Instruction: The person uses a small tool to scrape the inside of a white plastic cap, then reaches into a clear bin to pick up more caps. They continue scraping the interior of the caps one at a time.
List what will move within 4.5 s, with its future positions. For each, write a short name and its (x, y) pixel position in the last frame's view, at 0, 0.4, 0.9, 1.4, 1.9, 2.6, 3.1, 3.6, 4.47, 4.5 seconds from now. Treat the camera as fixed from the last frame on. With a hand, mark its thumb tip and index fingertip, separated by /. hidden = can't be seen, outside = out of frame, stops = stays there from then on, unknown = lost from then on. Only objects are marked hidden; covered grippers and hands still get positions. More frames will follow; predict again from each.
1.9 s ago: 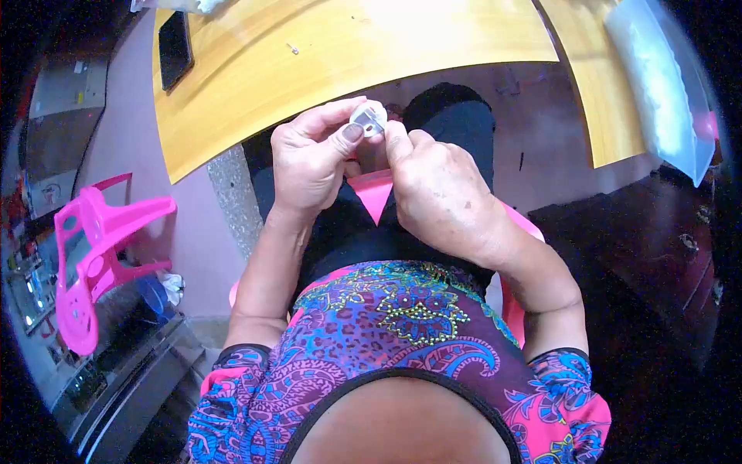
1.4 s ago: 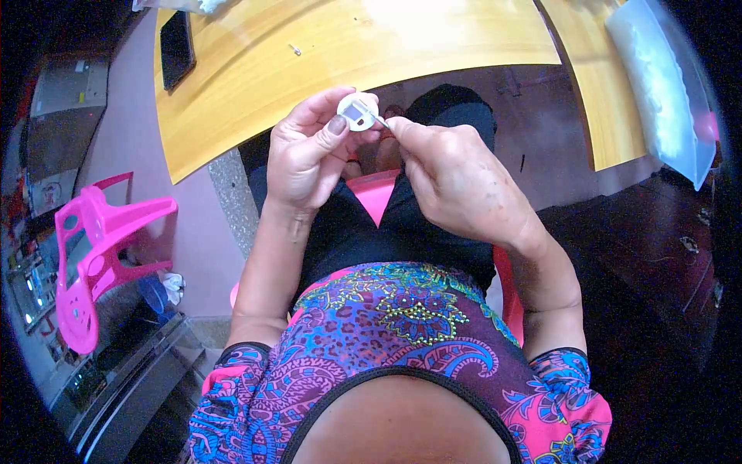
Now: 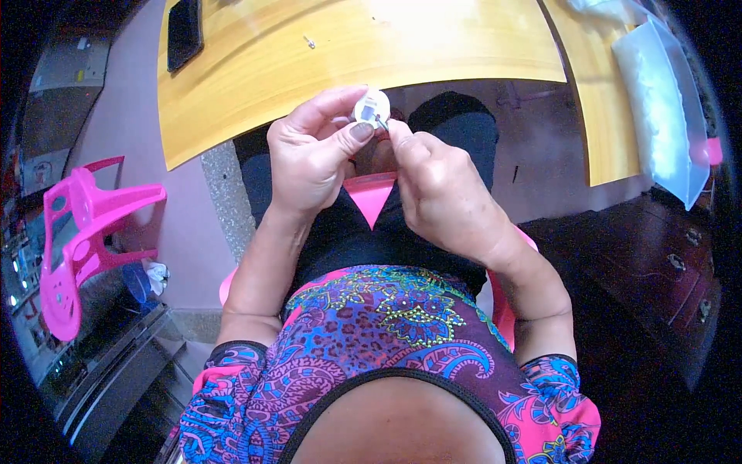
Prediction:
thin metal scraping tool: (383, 123) (396, 143) (396, 125) (386, 141) (387, 156) (390, 119) (387, 120) stops
white plastic cap: (372, 109) (395, 134) (367, 114) (378, 128) (386, 146) (355, 104) (354, 100) (352, 98) hidden hidden
left hand: (369, 129)/(366, 91) (394, 146)/(399, 129) (344, 115)/(365, 93) (356, 124)/(378, 105) (378, 139)/(393, 126) (330, 99)/(348, 85) (323, 95)/(345, 83) (319, 93)/(342, 79) unknown
right hand: (402, 169)/(397, 139) (421, 179)/(419, 152) (437, 166)/(420, 131) (419, 175)/(413, 153) (415, 190)/(412, 173) (426, 153)/(411, 129) (418, 158)/(420, 144) (424, 156)/(409, 130) (413, 155)/(409, 135) (413, 154)/(410, 136)

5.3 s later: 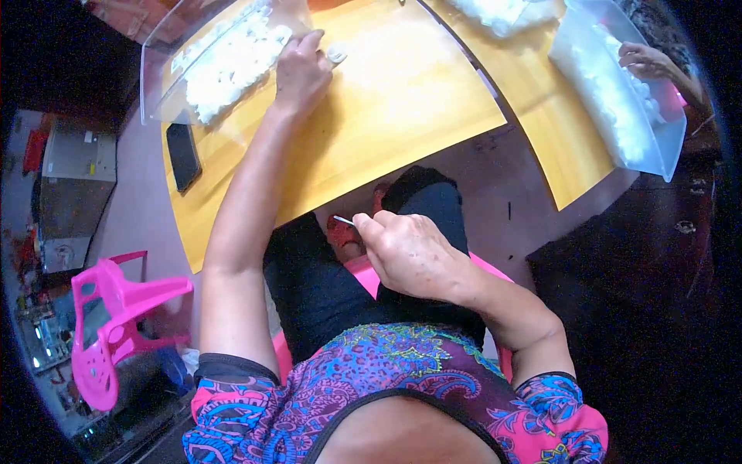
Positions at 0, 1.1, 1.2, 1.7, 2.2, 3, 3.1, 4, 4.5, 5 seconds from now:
thin metal scraping tool: (344, 220) (371, 216) (368, 215) (359, 231) (360, 223) (366, 241) (366, 238) (370, 236) (373, 233) (375, 230)
white plastic cap: hidden (373, 240) (370, 240) (340, 222) (353, 223) (352, 224) (354, 223) (359, 224) (365, 223) (364, 220)
left hand: (323, 51)/(321, 35) (366, 255)/(370, 234) (362, 256)/(369, 231) (327, 247)/(328, 215) (334, 236)/(345, 209) (333, 247)/(339, 216) (333, 247)/(341, 214) (339, 241)/(347, 216) (345, 243)/(352, 215) (349, 241)/(352, 213)
right hand: (374, 245)/(376, 236) (384, 244)/(373, 237) (381, 241)/(372, 235) (385, 248)/(358, 226) (388, 245)/(356, 219) (394, 258)/(360, 231) (397, 256)/(363, 230) (405, 256)/(368, 231) (412, 252)/(371, 230) (415, 253)/(374, 225)

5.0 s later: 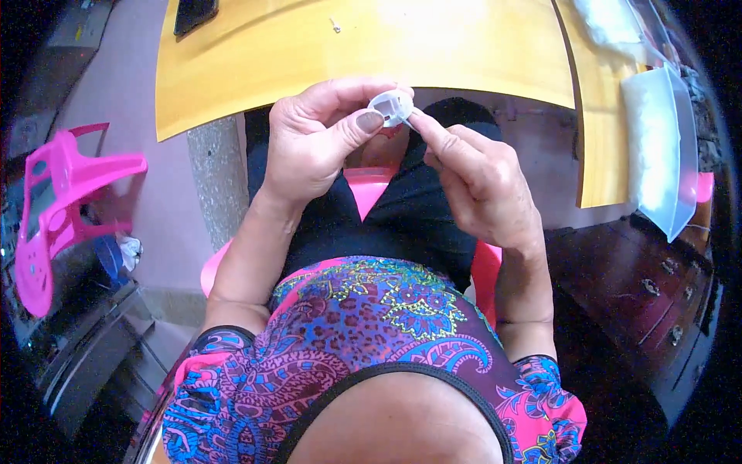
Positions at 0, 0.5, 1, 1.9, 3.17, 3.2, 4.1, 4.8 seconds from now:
thin metal scraping tool: (408, 122) (438, 102) (424, 119) (407, 120) (406, 114) (407, 115) (414, 118) (405, 119)
white plastic cap: (391, 108) (401, 109) (413, 136) (379, 104) (392, 109) stops
left hand: (379, 118)/(390, 88) (391, 123)/(403, 100) (410, 152)/(417, 137) (355, 102)/(372, 74) (373, 110)/(389, 89) (373, 110)/(389, 89) (380, 107)/(391, 90) (385, 115)/(392, 92)
right hand: (442, 169)/(415, 114) (441, 148)/(433, 103) (438, 154)/(436, 132) (437, 154)/(416, 110) (441, 155)/(413, 106) (441, 155)/(412, 106) (452, 161)/(435, 116) (441, 170)/(428, 118)

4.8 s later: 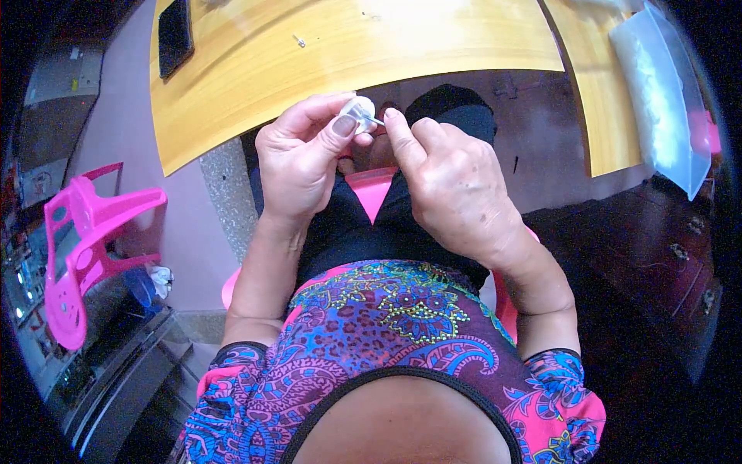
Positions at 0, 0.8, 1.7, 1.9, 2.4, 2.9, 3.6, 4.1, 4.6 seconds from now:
thin metal scraping tool: (373, 119) (372, 121) (375, 118) (377, 120) (379, 118) (369, 112) (383, 136) (379, 121) (372, 136)
white plastic cap: (358, 115) (359, 118) (354, 113) (362, 118) (360, 116) (352, 107) (371, 131) (357, 120) (364, 127)
left hand: (350, 120)/(355, 96) (346, 123)/(353, 100) (334, 116)/(348, 94) (345, 124)/(358, 99) (346, 120)/(356, 85) (347, 125)/(343, 85) (374, 140)/(380, 119) (331, 116)/(362, 98) (344, 115)/(371, 105)
right hand: (421, 164)/(396, 113) (413, 169)/(397, 116) (422, 162)/(399, 118) (422, 165)/(400, 120) (411, 162)/(409, 134) (408, 155)/(384, 119) (414, 174)/(411, 143) (425, 152)/(400, 114) (413, 166)/(392, 128)

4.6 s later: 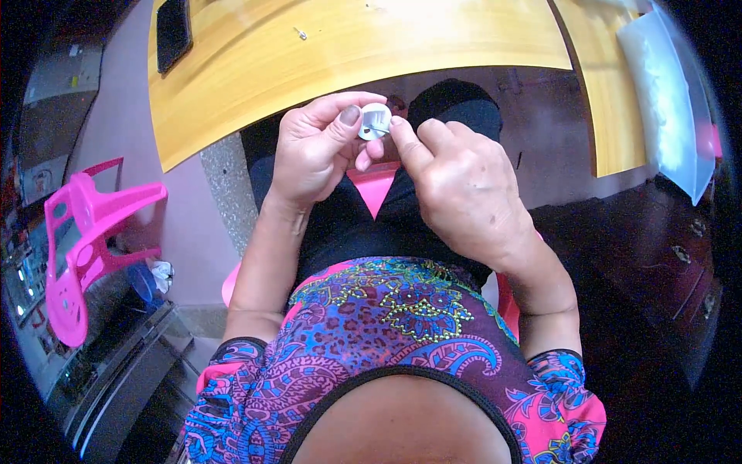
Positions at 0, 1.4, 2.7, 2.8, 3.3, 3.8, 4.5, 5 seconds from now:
thin metal scraping tool: (381, 131) (389, 115) (388, 148) (392, 152) (398, 91) (390, 94) stops
white plastic cap: (373, 122) (372, 109) (384, 142) (388, 146) (347, 102) (359, 107) hidden hidden
left hand: (353, 109)/(380, 99) (352, 112)/(367, 89) (379, 129)/(389, 125) (386, 134)/(396, 131) (319, 96)/(342, 78) (331, 103)/(348, 85) outside outside
right hand: (424, 164)/(403, 123) (430, 162)/(413, 115) (429, 181)/(416, 146) (430, 185)/(421, 154) (444, 131)/(423, 93) (435, 136)/(415, 96) (427, 141)/(420, 103) (414, 144)/(412, 138)

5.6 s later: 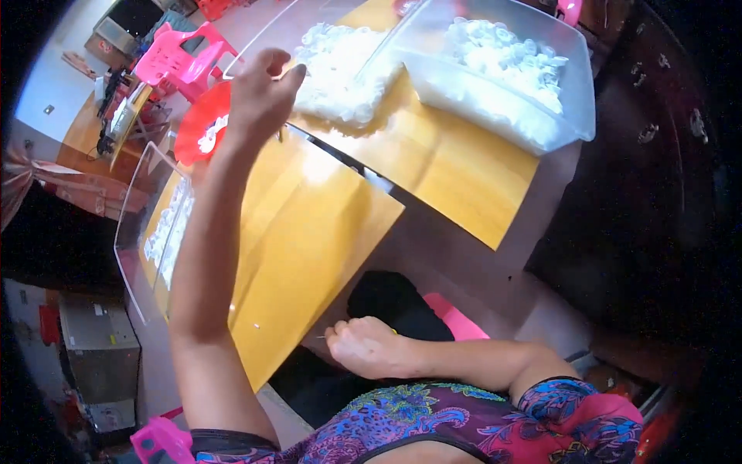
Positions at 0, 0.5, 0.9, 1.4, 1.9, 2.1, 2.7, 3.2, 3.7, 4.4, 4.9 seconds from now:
thin metal scraping tool: (321, 336) (335, 297) (328, 301) (325, 298) (322, 303) (322, 303) (322, 306) (328, 310) (320, 309) (317, 314) (324, 311)
handful of white plastic caps: hidden hidden hidden (339, 82) (333, 77) (320, 75) (262, 162) (223, 245) (224, 252) (221, 260) hidden
left hand: (301, 70)/(285, 62) (352, 104)/(365, 58) (347, 99)/(347, 58) (339, 108)/(343, 78) (329, 94)/(333, 86) (322, 89)/(322, 82) (260, 213)/(262, 205) (243, 264)/(230, 249) (243, 260)/(214, 244) (338, 92)/(336, 56) (342, 114)/(349, 71)
right hand: (346, 352)/(348, 347) (358, 310)/(359, 300) (352, 315)/(345, 298) (349, 315)/(346, 301) (348, 322)/(344, 303) (343, 317)/(345, 309) (345, 314)/(341, 303) (349, 319)/(347, 310) (347, 322)/(342, 311) (344, 332)/(343, 328) (349, 326)/(349, 317)

